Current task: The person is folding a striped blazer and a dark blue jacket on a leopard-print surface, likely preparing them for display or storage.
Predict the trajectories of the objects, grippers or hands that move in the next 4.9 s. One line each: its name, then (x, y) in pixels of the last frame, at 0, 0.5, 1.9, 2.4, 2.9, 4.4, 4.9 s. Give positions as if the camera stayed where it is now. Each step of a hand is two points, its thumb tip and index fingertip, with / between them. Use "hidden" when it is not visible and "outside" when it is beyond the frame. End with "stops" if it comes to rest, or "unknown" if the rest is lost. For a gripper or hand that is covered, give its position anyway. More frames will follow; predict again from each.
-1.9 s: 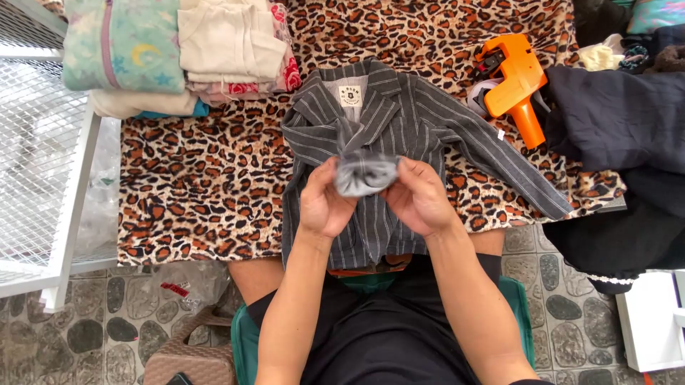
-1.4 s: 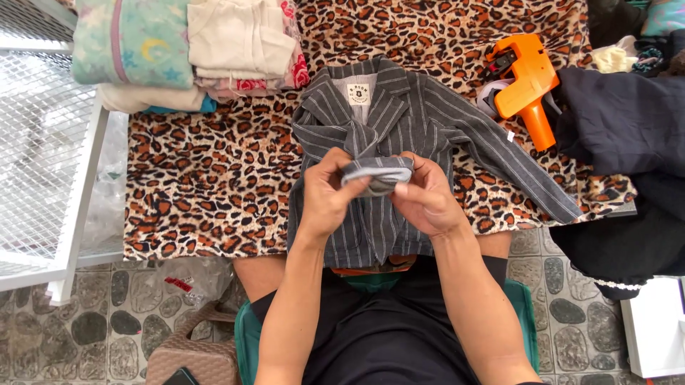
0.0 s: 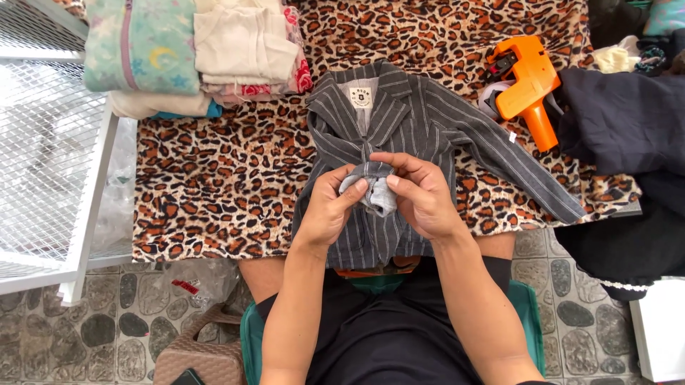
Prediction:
left hand: (368, 178)/(370, 182) (375, 210)/(372, 172) (307, 172)/(303, 170) (210, 182)/(208, 149) (184, 196)/(163, 181) (240, 225)/(224, 195) (451, 180)/(455, 146)
right hand: (383, 176)/(371, 152) (389, 173)/(395, 153) (350, 188)/(353, 169) (368, 188)/(382, 160) (367, 188)/(382, 158) (270, 196)/(248, 169) (463, 174)/(468, 151)

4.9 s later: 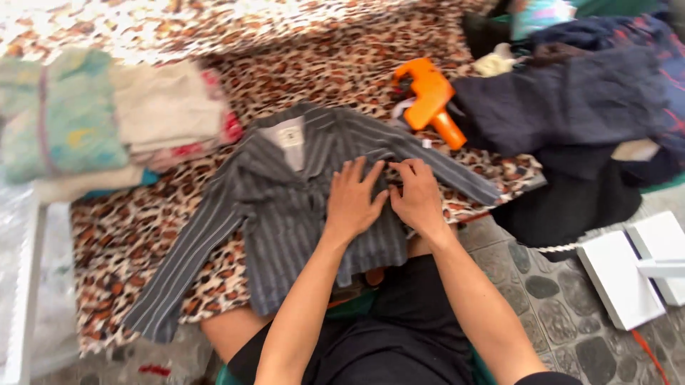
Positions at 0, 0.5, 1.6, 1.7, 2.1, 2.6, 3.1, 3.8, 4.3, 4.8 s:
gray striped blazer: (310, 203) (324, 195) (311, 200) (310, 199) (311, 195) (312, 196) stops
orange price label gun: (429, 97) (429, 97) (429, 97) (429, 97) (429, 97) (429, 97) (429, 97) (429, 97) (425, 94) (430, 82)
left hand: (384, 194)/(379, 164) (380, 216)/(358, 168) (352, 188)/(346, 181) (349, 186)/(346, 184) (338, 176)/(343, 187) (345, 189)/(341, 193) (352, 187)/(345, 183) (368, 182)/(357, 175) (374, 188)/(360, 172) (371, 188)/(360, 172)
right hand: (394, 187)/(391, 166) (400, 158)/(402, 129) (378, 179)/(374, 181) (379, 172)/(366, 181) (389, 164)/(375, 184) (388, 165)/(375, 186) (369, 188)/(374, 178) (496, 173)/(494, 159) (424, 132)/(428, 118) (440, 111)/(448, 99)

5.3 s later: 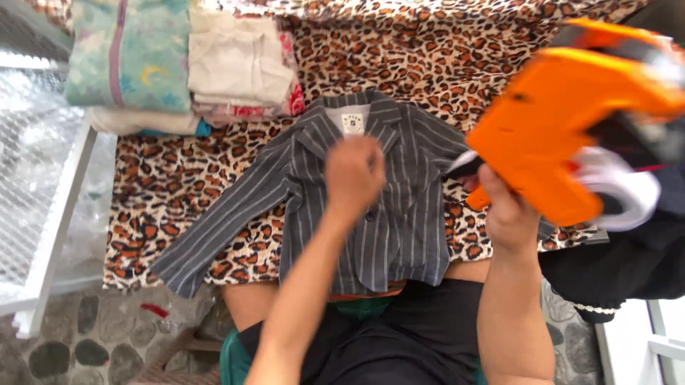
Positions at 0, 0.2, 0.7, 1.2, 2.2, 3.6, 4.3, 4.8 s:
orange price label gun: (567, 123) (435, 115) (361, 116) (373, 126) (493, 85) (498, 91) stops
left hand: (377, 149)/(379, 147) (360, 150)/(334, 123) (364, 159)/(325, 114) (364, 161)/(326, 114) (367, 153)/(331, 109) (361, 216)/(349, 209) (362, 194)/(351, 196) (376, 220)/(359, 219)
right hand: (483, 171)/(477, 168) (406, 165)/(410, 156) (367, 146)/(387, 142) (384, 156)/(403, 150) (508, 125)/(515, 86) (339, 178)/(351, 161) (378, 165)/(384, 143) (383, 161)/(401, 134)

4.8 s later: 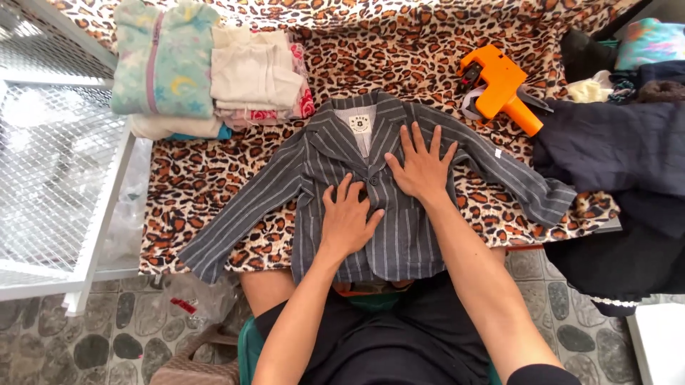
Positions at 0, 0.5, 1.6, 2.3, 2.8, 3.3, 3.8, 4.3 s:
gray striped blazer: (372, 190) (372, 190) (379, 187) (424, 188) (425, 187) (388, 188) (390, 185) (391, 192)
left hand: (381, 210)/(367, 210) (343, 151)/(335, 134) (293, 125)/(300, 114) (452, 97)/(441, 94) (395, 142)/(384, 138) (366, 158)/(325, 129) (418, 169)/(421, 151) (438, 185)/(445, 169)
right hand: (388, 155)/(404, 129) (336, 234)/(344, 196) (300, 259)/(309, 253) (455, 251)/(452, 245) (426, 175)/(424, 160) (539, 183)/(537, 187) (542, 137)/(542, 123) (532, 187)/(572, 191)

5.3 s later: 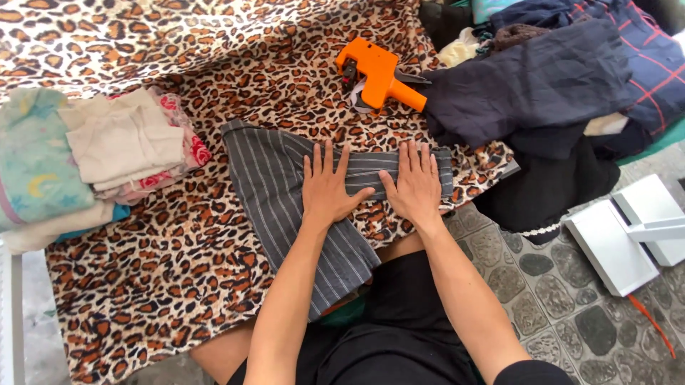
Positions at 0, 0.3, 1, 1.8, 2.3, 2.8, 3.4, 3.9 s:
gray striped blazer: (310, 209) (310, 209) (310, 209) (312, 212) (308, 210) (290, 215) stops
left hand: (375, 192)/(347, 147) (359, 189)/(359, 158) (368, 191)/(359, 156) (375, 198)/(356, 157) (321, 169)/(316, 153) (258, 156)/(230, 152) (277, 173)/(273, 149) (316, 306)/(304, 230)
right hand: (380, 173)/(402, 146) (343, 180)/(351, 152) (363, 187)/(380, 156) (415, 171)/(462, 143) (425, 160)/(455, 148) (257, 182)/(269, 149) (275, 205)/(279, 163) (272, 209)/(266, 178)

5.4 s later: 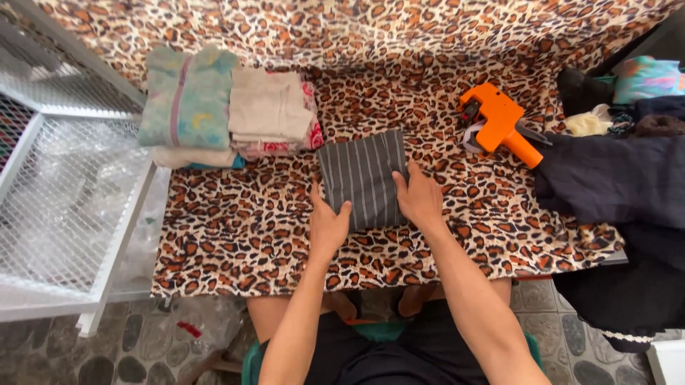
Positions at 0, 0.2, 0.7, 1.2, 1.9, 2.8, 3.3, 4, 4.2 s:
gray striped blazer: (365, 181) (364, 180) (367, 186) (349, 180) (378, 219) (187, 205) (189, 205) hidden hidden
dark blue jacket: (615, 180) (615, 180) (615, 180) (615, 180) (615, 180) (615, 180) (615, 180) outside outside
left hand: (349, 202)/(314, 183) (351, 187)/(353, 157) (366, 194)/(354, 168) (308, 188)/(331, 165) (356, 221)/(338, 205) (188, 209)/(164, 202) (238, 188)/(219, 174) (650, 234)/(680, 203) (658, 239)/outside
right hand: (396, 173)/(409, 171) (384, 168)/(391, 141) (368, 184)/(404, 156) (372, 152)/(344, 138) (404, 198)/(419, 186) (216, 197)/(241, 194) (280, 200)/(284, 177) outside outside

